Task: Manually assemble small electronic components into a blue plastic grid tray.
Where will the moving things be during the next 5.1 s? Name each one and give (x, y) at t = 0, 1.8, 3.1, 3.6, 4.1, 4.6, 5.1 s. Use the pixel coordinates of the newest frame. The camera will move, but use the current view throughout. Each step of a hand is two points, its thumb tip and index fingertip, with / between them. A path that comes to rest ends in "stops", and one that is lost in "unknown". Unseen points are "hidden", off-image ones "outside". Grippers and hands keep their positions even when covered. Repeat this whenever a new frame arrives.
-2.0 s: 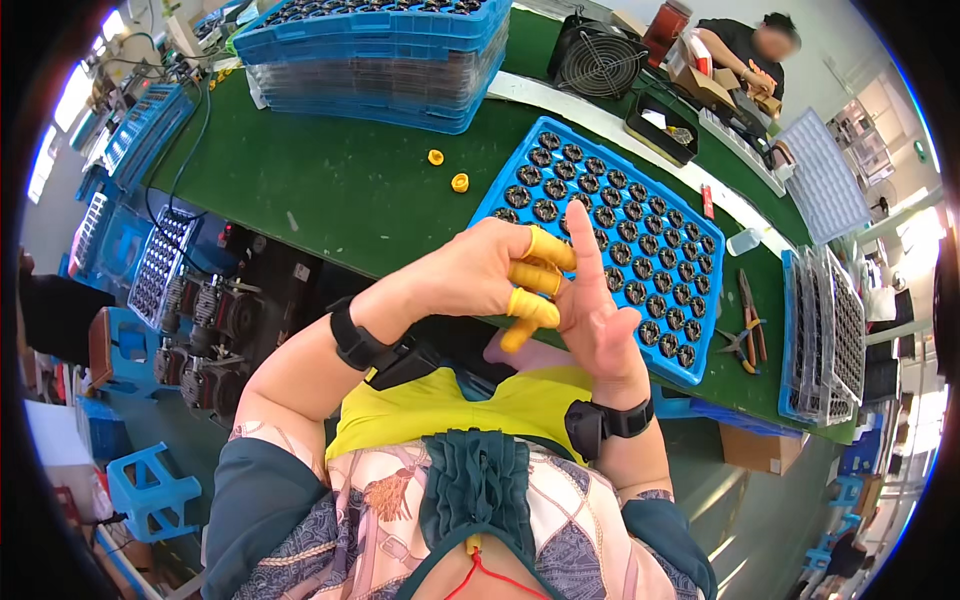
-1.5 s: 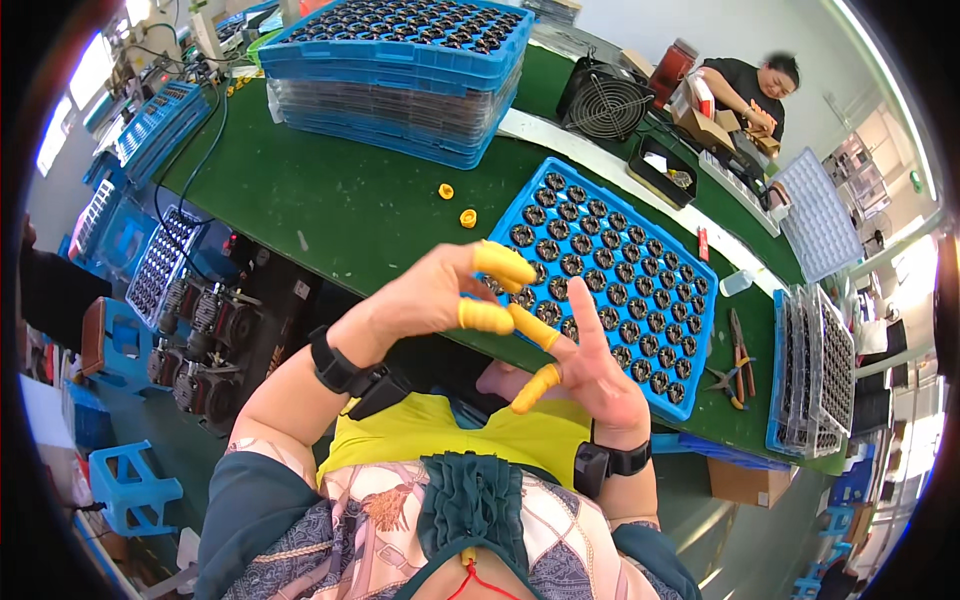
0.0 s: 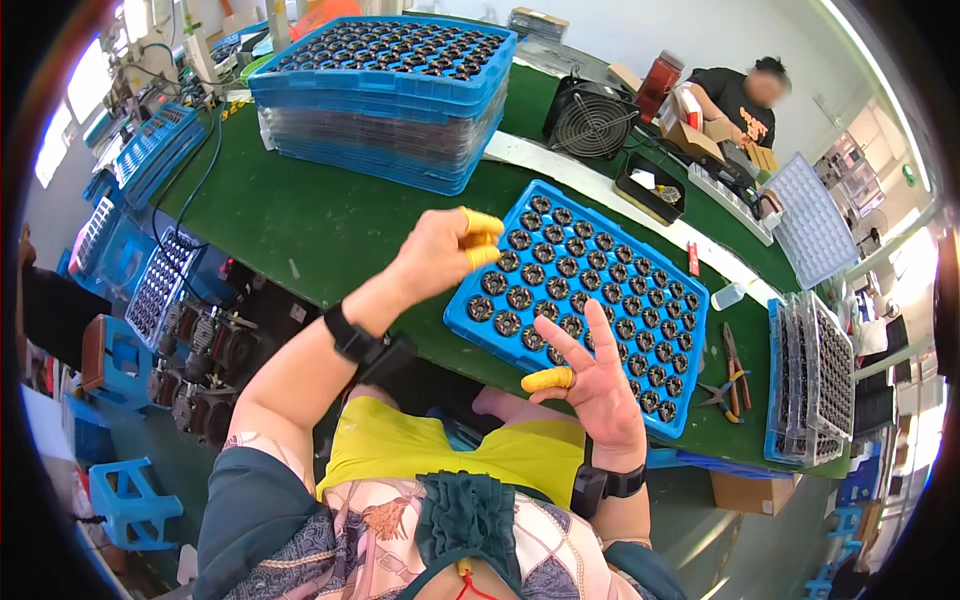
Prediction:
yellow rubber finger cot: (546, 379) hidden (462, 204) stops
yellow rubber finger cot: (482, 256) (492, 353) (526, 372) (503, 399) (496, 397) (489, 395) (511, 345)
yellow rubber finger cot: (482, 222) (505, 322) (534, 301) (515, 318) (520, 330) (490, 317) (458, 289)
yellow rubber finger cot: (477, 238) hidden (531, 271) (504, 277) (510, 289) (485, 283) (452, 259)
left hand: (491, 253)/(496, 232) (514, 362)/(528, 343) (534, 354)/(564, 288) (506, 389)/(541, 307) (507, 388)/(548, 324) (488, 394)/(524, 326) (468, 347)/(486, 287)
right hand: (630, 410)/(583, 303) (624, 437)/(557, 297) (513, 386)/(521, 322) (497, 409)/(481, 391) (472, 409)/(465, 403) (484, 408)/(465, 389) (493, 352)/(479, 337)

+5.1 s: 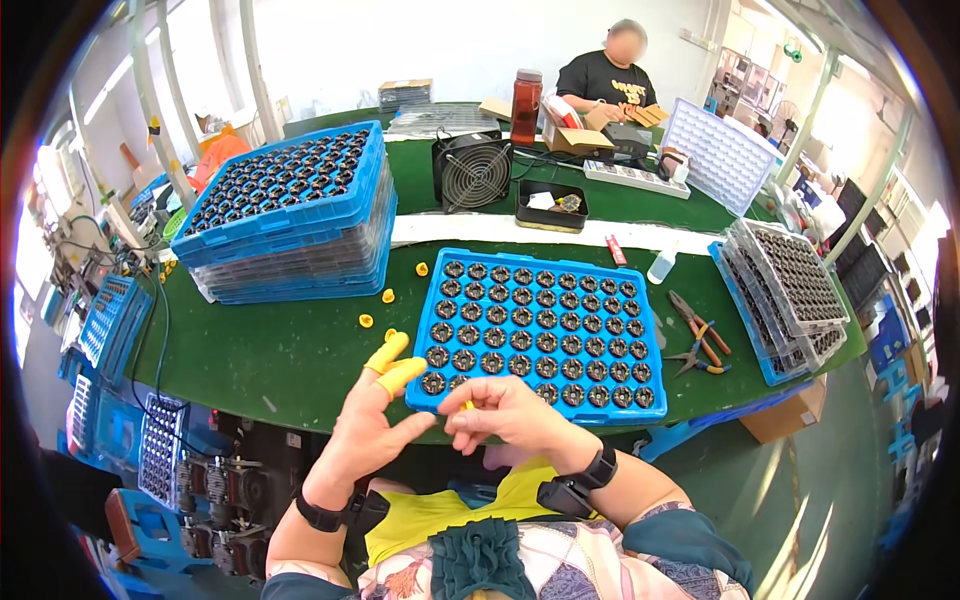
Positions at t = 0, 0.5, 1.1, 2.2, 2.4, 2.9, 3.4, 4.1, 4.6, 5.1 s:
yellow rubber finger cot: (466, 405) (437, 377) (406, 346) stops
yellow rubber finger cot: (402, 375) (368, 394) hidden (424, 445) (419, 435) (410, 350) (377, 333) stops
yellow rubber finger cot: (387, 352) (377, 411) (428, 473) (402, 480) (399, 470) (356, 411) (331, 409) (358, 446) (364, 425) (370, 404)
yellow rubber finger cot: hidden (370, 423) hidden (379, 489) (381, 485) (368, 441) (359, 452) (361, 488) (368, 466) (365, 435)
left hand: (431, 420)/(424, 364) (397, 427)/(381, 385) (432, 508)/(438, 479) (399, 518)/(430, 464) (392, 506)/(422, 441) (360, 449)/(370, 381) (336, 440)/(348, 369) (343, 507)/(399, 411) (352, 483)/(398, 388) (344, 455)/(379, 376)
right hand: (452, 417)/(438, 409) (388, 344)/(390, 314) (409, 465)/(416, 447) (422, 470)/(408, 451) (418, 451)/(408, 437) (410, 367)/(406, 353) (413, 319)/(401, 307) (429, 469)/(417, 452) (408, 434)/(397, 417) (399, 413)/(396, 391)

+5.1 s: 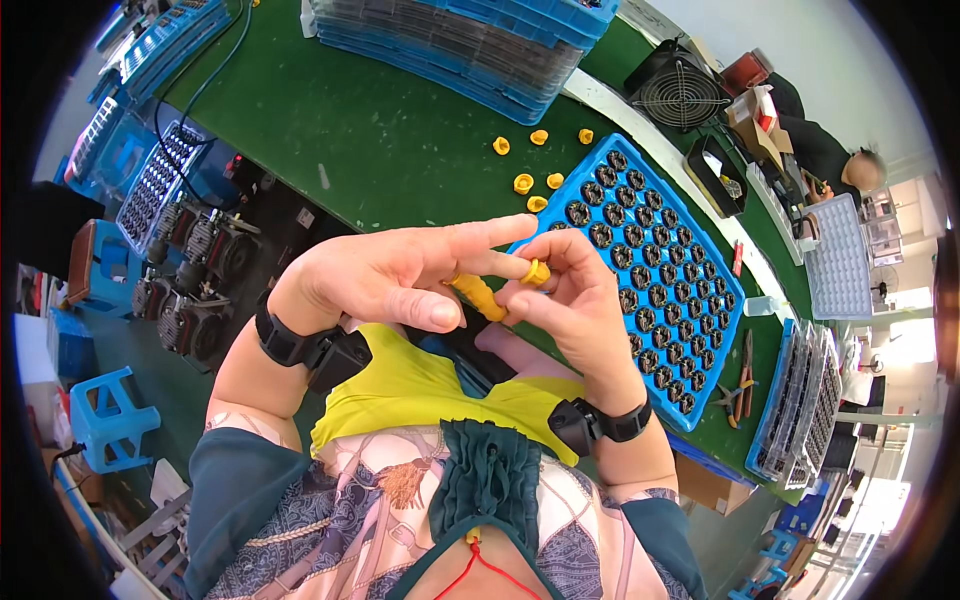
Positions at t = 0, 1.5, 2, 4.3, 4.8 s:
yellow rubber finger cot: (535, 273) (553, 134) stops
yellow rubber finger cot: (478, 295) (502, 279) (513, 265) (551, 153) (551, 153)
left hand: (460, 322)/(519, 227) (393, 210)/(524, 191) (371, 214)/(517, 176) unknown
right hand: (518, 284)/(527, 256) (476, 298)/(472, 284) (473, 291)/(468, 249) unknown

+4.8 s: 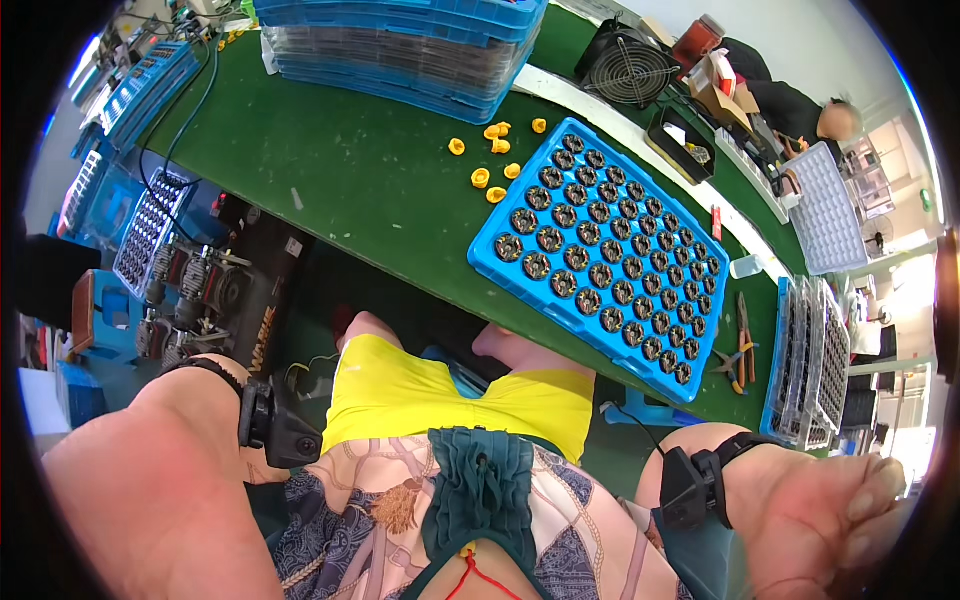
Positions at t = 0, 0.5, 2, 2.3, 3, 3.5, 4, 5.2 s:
black-framed eyeglasses: hidden (596, 240) (526, 363) (527, 370) (563, 327) (604, 299) (722, 252) (710, 263)

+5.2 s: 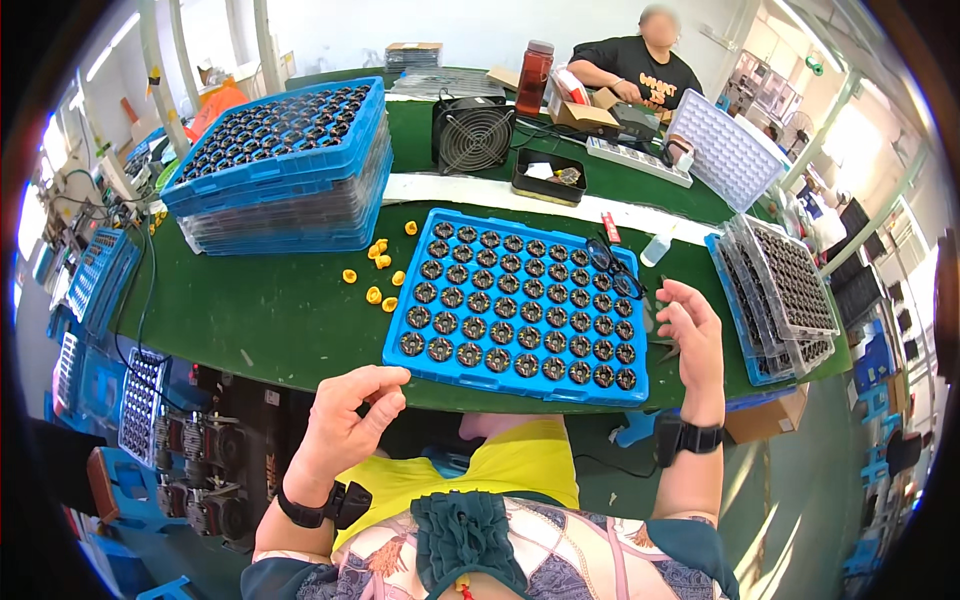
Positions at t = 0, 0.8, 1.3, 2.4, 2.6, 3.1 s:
left hand: (400, 393)/(403, 376) (361, 453)/(360, 436) outside/(501, 591) (435, 377)/(409, 331) (449, 408)/(448, 386) (456, 442)/(459, 433)
right hand: (671, 306)/(669, 284) (645, 418)/(640, 410) (522, 548)/(520, 529) (503, 218)/(472, 224) (493, 221)/(472, 221) (422, 324)/(415, 331)

